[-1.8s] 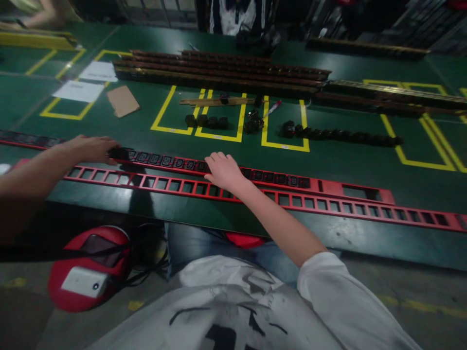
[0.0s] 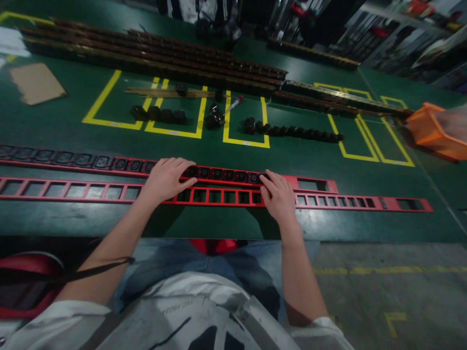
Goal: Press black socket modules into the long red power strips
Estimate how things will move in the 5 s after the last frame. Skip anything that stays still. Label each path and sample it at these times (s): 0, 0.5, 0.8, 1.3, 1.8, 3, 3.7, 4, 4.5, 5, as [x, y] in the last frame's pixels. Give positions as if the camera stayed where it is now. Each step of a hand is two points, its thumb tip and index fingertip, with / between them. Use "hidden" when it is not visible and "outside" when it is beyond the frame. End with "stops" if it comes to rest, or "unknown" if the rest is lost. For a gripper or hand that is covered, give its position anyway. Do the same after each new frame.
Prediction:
right hand: [264, 186]/[260, 174] [257, 182]/[256, 177] [258, 184]/[254, 176] [254, 185]/[251, 171] [252, 185]/[249, 173] [241, 184]/[239, 174] [239, 185]/[236, 172] [239, 185]/[236, 172] [233, 181]/[232, 173] [231, 183]/[228, 169]

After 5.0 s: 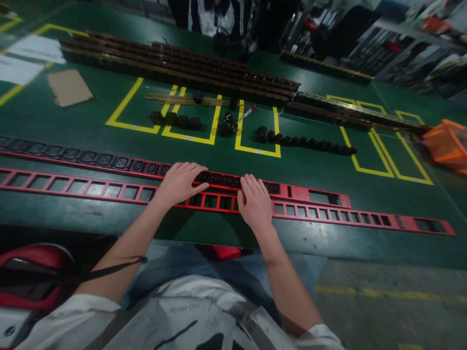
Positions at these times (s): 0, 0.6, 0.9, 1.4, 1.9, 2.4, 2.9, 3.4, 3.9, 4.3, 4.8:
long red power strip filled with black sockets: [152, 169] [152, 169] [152, 169] [150, 168] [170, 171] stops
left hand: [208, 183]/[207, 173] [207, 183]/[207, 172] [205, 184]/[206, 171] [196, 184]/[197, 170] [218, 185]/[217, 171] [219, 184]/[217, 171] [219, 184]/[218, 170] [219, 184]/[218, 171] [218, 184]/[217, 171] [218, 184]/[217, 171] [187, 180]/[185, 165]
right hand: [241, 191]/[238, 177] [237, 191]/[235, 177] [236, 191]/[234, 180] [244, 190]/[241, 180] [254, 191]/[260, 172] [250, 191]/[252, 173] [250, 191]/[251, 176] [241, 188]/[245, 175] [240, 189]/[238, 174] [240, 189]/[239, 172] [240, 189]/[238, 177]

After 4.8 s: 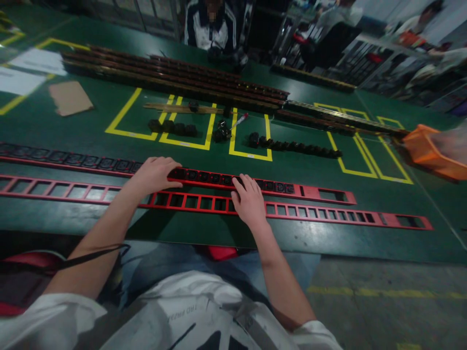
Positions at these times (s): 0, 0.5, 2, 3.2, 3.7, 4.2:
long red power strip filled with black sockets: [166, 172] [174, 174] [183, 174] stops
left hand: [184, 183]/[182, 169] [182, 182]/[181, 169] [195, 184]/[193, 170] stops
right hand: [235, 191]/[232, 179] [241, 189]/[242, 179] [245, 193]/[245, 179] [236, 192]/[234, 177] [234, 191]/[234, 179] [228, 191]/[229, 178]

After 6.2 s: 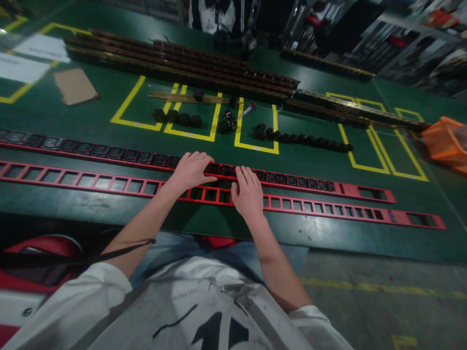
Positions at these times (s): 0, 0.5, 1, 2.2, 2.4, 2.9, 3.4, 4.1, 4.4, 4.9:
long red power strip filled with black sockets: [199, 166] [199, 167] [199, 167] [199, 167] [199, 167] [202, 168] [215, 170] stops
left hand: [214, 177]/[212, 164] [203, 175]/[200, 161] [203, 175]/[200, 161] [202, 175]/[199, 161] [202, 175]/[199, 162] [206, 174]/[202, 163] [224, 180]/[221, 167] [213, 177]/[207, 164] stops
right hand: [235, 182]/[235, 167] [233, 183]/[233, 165] [232, 182]/[233, 168] [222, 183]/[221, 164] [222, 182]/[222, 164] [223, 182]/[223, 168] [238, 183]/[240, 170] [233, 184]/[233, 167] [233, 183]/[235, 165] [233, 183]/[233, 170]

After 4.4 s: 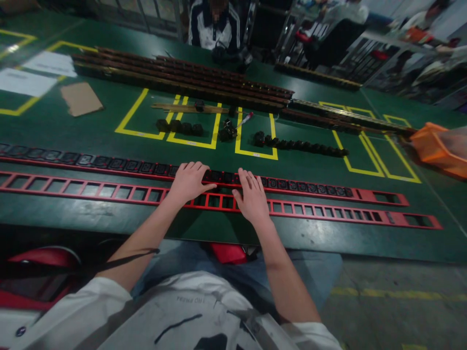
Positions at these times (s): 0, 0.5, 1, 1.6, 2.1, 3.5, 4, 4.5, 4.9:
left hand: [215, 184]/[209, 173] [216, 184]/[210, 172] [216, 184]/[209, 172] [214, 184]/[209, 172] [215, 184]/[208, 172] [226, 183]/[217, 172] [206, 181]/[201, 166] stops

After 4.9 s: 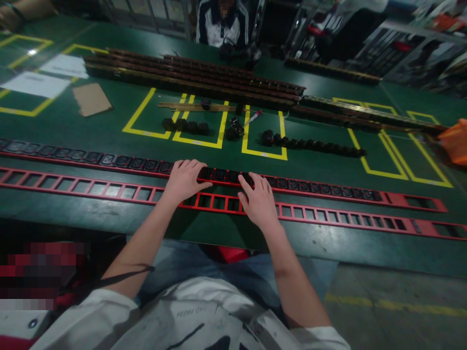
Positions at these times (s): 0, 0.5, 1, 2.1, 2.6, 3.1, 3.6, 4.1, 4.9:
short row of black socket modules: [186, 126] [186, 126] [186, 126] [186, 126] [186, 126] [186, 126] [186, 126] [198, 129] [235, 133]
left hand: [210, 182]/[207, 169] [211, 183]/[207, 169] [211, 182]/[207, 169] [210, 182]/[205, 168] [211, 182]/[206, 169] [211, 182]/[206, 169] [209, 177]/[206, 166] [200, 128]/[191, 119] [205, 178]/[200, 168]
right hand: [242, 192]/[239, 176] [241, 192]/[239, 176] [241, 193]/[238, 178] [246, 191]/[245, 179] [237, 191]/[238, 171] [238, 192]/[237, 174] [239, 192]/[236, 174] [239, 192]/[237, 176] [230, 192]/[230, 176]

